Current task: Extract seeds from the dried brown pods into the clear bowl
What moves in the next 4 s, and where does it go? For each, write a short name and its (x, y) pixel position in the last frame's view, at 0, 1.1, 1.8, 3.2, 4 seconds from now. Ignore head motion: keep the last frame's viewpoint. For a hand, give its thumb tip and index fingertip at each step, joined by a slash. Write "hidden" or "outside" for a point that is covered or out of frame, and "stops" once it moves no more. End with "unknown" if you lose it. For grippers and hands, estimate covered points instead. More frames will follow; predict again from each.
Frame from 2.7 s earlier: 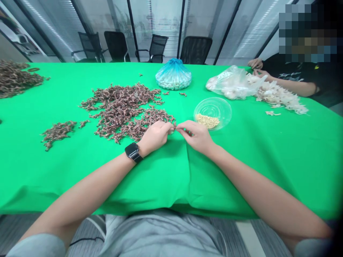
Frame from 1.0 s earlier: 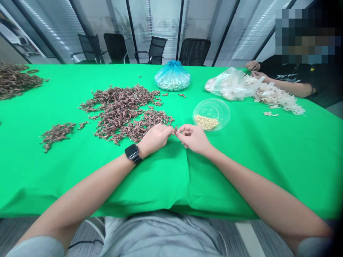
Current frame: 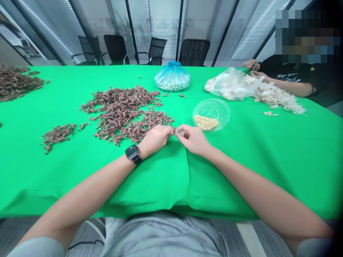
left hand: (167, 133)/(172, 135) (172, 130)/(173, 130) (171, 130)/(171, 131) (173, 129)/(172, 132) (174, 134)/(176, 132)
right hand: (175, 135)/(176, 136) (178, 126)/(178, 127) (175, 130)/(175, 130) (176, 131)/(176, 130) (179, 126)/(179, 129)

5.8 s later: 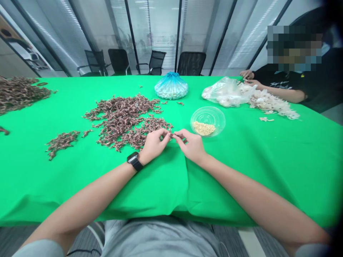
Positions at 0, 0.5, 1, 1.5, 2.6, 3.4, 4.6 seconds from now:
small dried brown pod: (172, 136) (172, 135) (174, 136) (173, 134) (174, 135) (195, 152) hidden
right hand: (174, 137)/(173, 136) (174, 139)/(171, 137) (175, 136)/(175, 136) (176, 134)/(175, 134) (175, 137)/(173, 136) (195, 150)/(192, 148) (178, 148)/(177, 149)

